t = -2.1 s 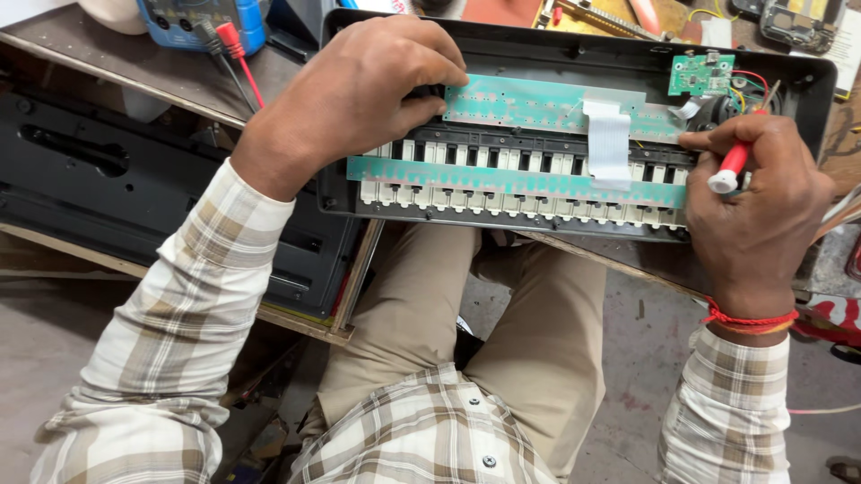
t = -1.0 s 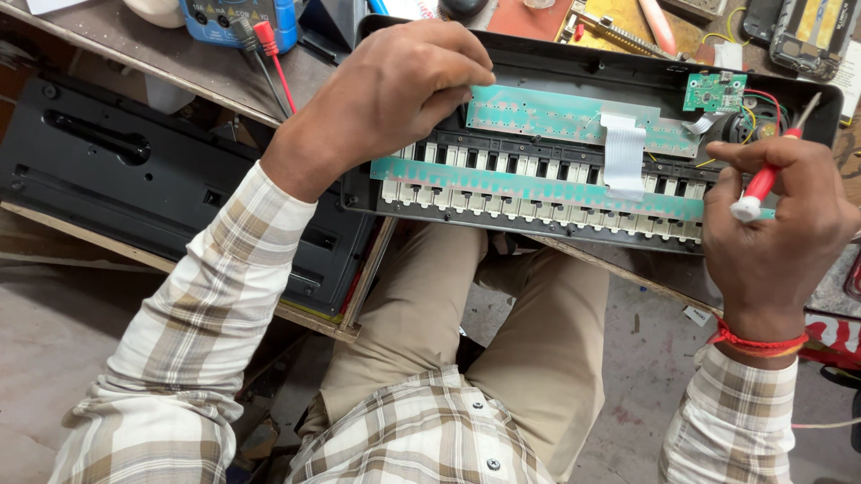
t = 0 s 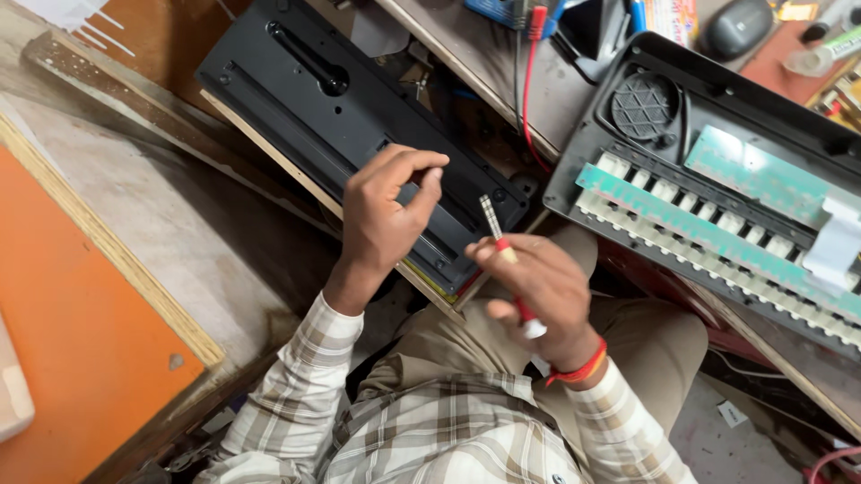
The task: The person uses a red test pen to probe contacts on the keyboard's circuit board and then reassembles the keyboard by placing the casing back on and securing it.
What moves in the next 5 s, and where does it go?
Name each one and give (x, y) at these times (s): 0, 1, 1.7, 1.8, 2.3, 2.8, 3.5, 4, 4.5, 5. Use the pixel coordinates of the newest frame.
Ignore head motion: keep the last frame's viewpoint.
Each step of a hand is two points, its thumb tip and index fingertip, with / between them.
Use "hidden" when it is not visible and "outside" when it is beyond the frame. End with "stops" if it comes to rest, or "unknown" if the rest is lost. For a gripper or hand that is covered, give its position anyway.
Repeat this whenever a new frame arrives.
red test pen screwdriver with white cap: (513, 269) (505, 283) (555, 320) (584, 327) outside (813, 215) (796, 221) (795, 199) (785, 154) (772, 145)
left hand: (435, 166)/(441, 156) (462, 146)/(467, 130) (447, 150)/(446, 145) (461, 149)/(462, 143) (681, 142)/(688, 135) (669, 150)/(677, 153) (672, 154)/(701, 128) (670, 156)/(701, 127) (674, 159)/(706, 120) (677, 158)/(710, 118)
right hand: (478, 303)/(484, 252) (477, 323)/(479, 277) (522, 347)/(527, 307) (546, 351)/(551, 317) outside/(849, 205) (788, 193)/(771, 194) (771, 196)/(754, 200) (764, 180)/(794, 191) (765, 142)/(849, 125) (738, 139)/(833, 91)

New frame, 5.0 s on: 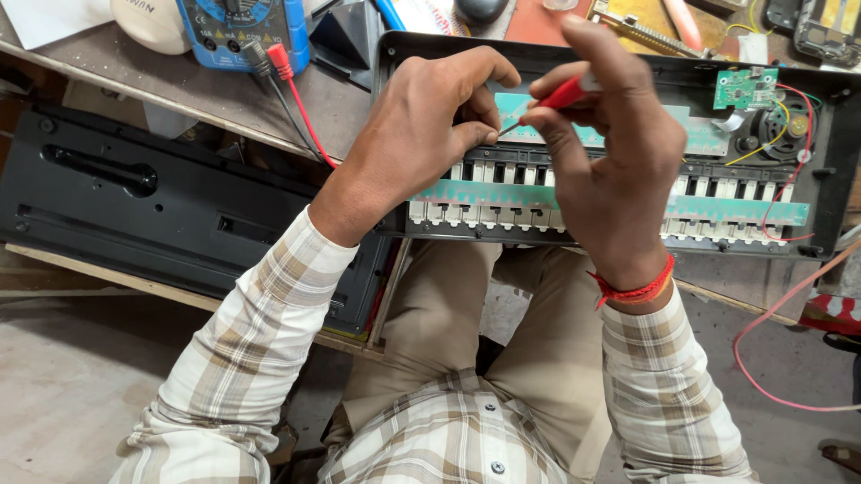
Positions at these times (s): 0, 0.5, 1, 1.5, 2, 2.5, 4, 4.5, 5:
red test pen screwdriver with white cap: (552, 102) (542, 112) (543, 103) (530, 99) (530, 98) (530, 96) (521, 94) (525, 101) (520, 108)
left hand: (499, 125)/(509, 78) (501, 128)/(513, 90) (489, 131)/(514, 86) (486, 126)/(516, 86) (488, 120)/(516, 90) (490, 121)/(515, 89) (491, 121)/(507, 85) (482, 119)/(515, 77) (482, 119)/(514, 81)
right hand: (528, 101)/(572, 39) (523, 107)/(562, 79) (534, 99)/(577, 64) (513, 91)/(552, 71) (510, 95)/(556, 76) (504, 91)/(551, 77) (511, 106)/(545, 81) (530, 99)/(562, 85) (511, 113)/(552, 94)

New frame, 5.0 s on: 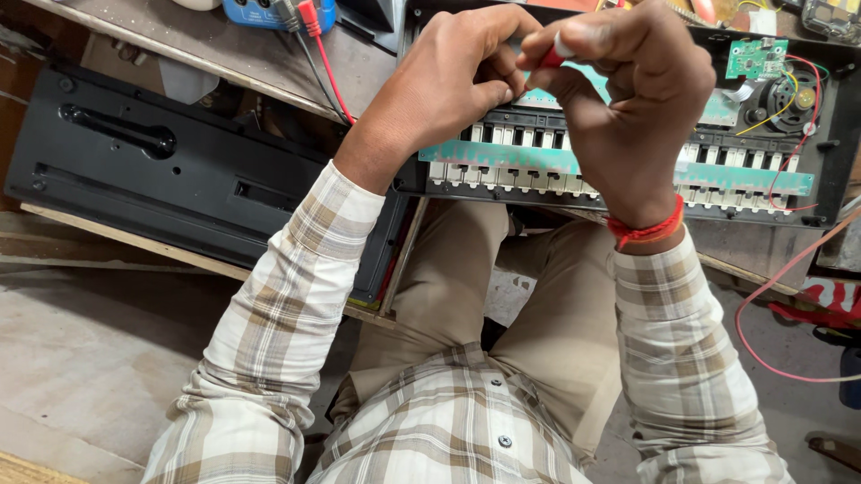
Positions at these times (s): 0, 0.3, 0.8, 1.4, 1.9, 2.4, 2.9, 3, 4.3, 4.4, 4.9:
red test pen screwdriver with white cap: (546, 62) (536, 47) (541, 68) (542, 54) (547, 58) (621, 102) (498, 166) (486, 174) outside outside (841, 108)
left hand: (501, 83)/(536, 44) (508, 86)/(545, 27) (504, 82)/(538, 39) (505, 85)/(536, 36) (505, 84)/(539, 38) (464, 66)/(465, 37) (315, 169)/(313, 166) (315, 162)/(311, 160) (488, 102)/(489, 97) (592, 90)/(600, 83) (736, 84)/(742, 75)
right hand: (536, 68)/(579, 47) (529, 60)/(564, 34) (535, 75)/(573, 59) (531, 71)/(577, 41) (532, 51)/(576, 51) (608, 89)/(677, 78) (494, 167)/(563, 156) (488, 172)/(551, 162) outside outside (838, 98)/outside

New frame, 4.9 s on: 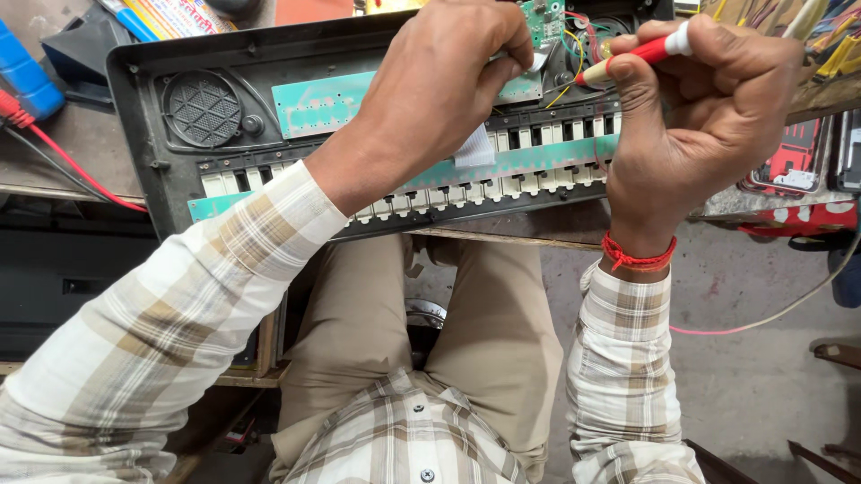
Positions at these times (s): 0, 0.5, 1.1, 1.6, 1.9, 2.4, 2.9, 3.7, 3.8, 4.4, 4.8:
red test pen screwdriver with white cap: (626, 60) (624, 65) (613, 64) (645, 65) (649, 69) (655, 71) (661, 72) (659, 72) (660, 73) (658, 76) (653, 71)
left hand: (520, 57)/(519, 47) (513, 65)/(514, 61) (544, 78)/(554, 73) (538, 85)/(542, 80) (536, 88)/(541, 82) (536, 85)/(541, 81) (532, 92)/(538, 90) (530, 82)/(541, 83) (532, 82)/(542, 83) (530, 89)/(545, 85) (518, 87)/(542, 84)
right hand: (619, 50)/(696, 48) (620, 56)/(698, 52) (605, 53)/(668, 49) (636, 54)/(715, 53) (640, 62)/(729, 54) (644, 67)/(734, 63) (651, 64)/(742, 60) (654, 64)/(738, 68) (654, 67)/(743, 64) (651, 66)/(739, 62) (646, 66)/(736, 55)

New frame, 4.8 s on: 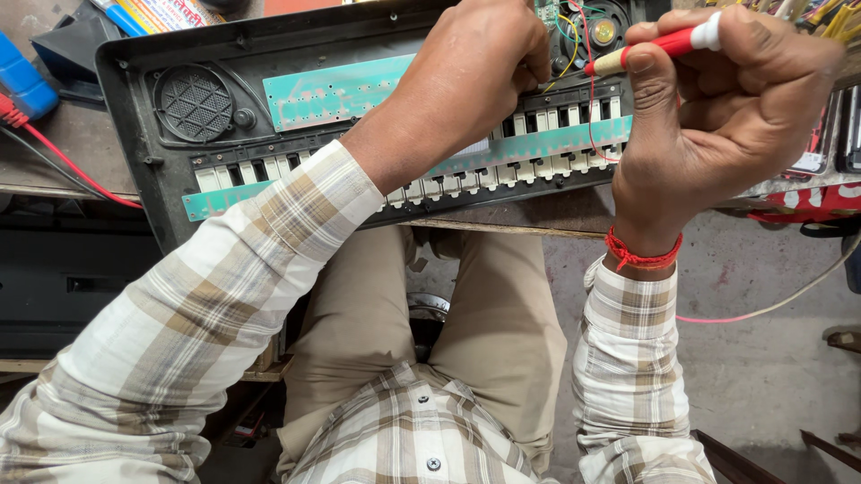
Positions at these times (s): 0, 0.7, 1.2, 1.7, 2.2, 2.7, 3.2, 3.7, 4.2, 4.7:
red test pen screwdriver with white cap: (646, 51) (613, 60) (609, 63) (571, 50) (591, 48) (576, 37) (574, 46) (563, 37) (566, 49) (551, 46)
left hand: (513, 73)/(536, 70) (521, 73)/(539, 66) (525, 74)/(538, 64) (523, 76)/(537, 67) (525, 76)/(532, 68) (527, 80)/(531, 70) (529, 83)/(529, 72) (517, 87)/(524, 74) stops
right hand: (639, 46)/(730, 31) (610, 50)/(684, 49) (595, 53)/(672, 57) (563, 49)/(612, 29) (578, 38)/(646, 39) (585, 35)/(628, 19) (549, 50)/(613, 29) (550, 43)/(601, 33) (550, 39)/(603, 27) (547, 57)/(580, 42)

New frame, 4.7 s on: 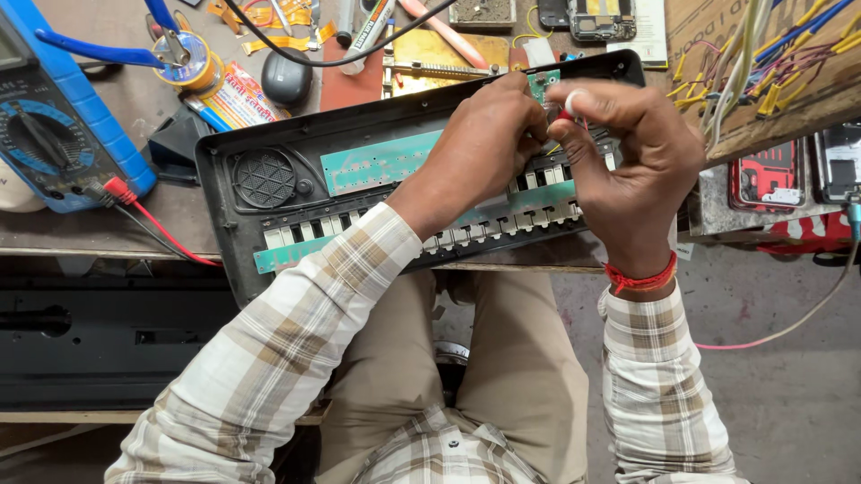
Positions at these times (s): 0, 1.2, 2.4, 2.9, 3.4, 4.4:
red test pen screwdriver with white cap: (562, 116) (563, 112) (562, 107) (576, 103) (619, 109) (515, 139)
left hand: (534, 143)/(535, 134) (531, 143)/(533, 134) (529, 145)/(536, 134) (521, 144)/(537, 136) (525, 137)/(535, 121) (204, 295)/(199, 292)
right hand: (559, 123)/(585, 111) (555, 110)/(585, 105) (562, 105)/(585, 94) (582, 84)/(608, 91) (621, 94)/(674, 103) (525, 134)/(585, 141)

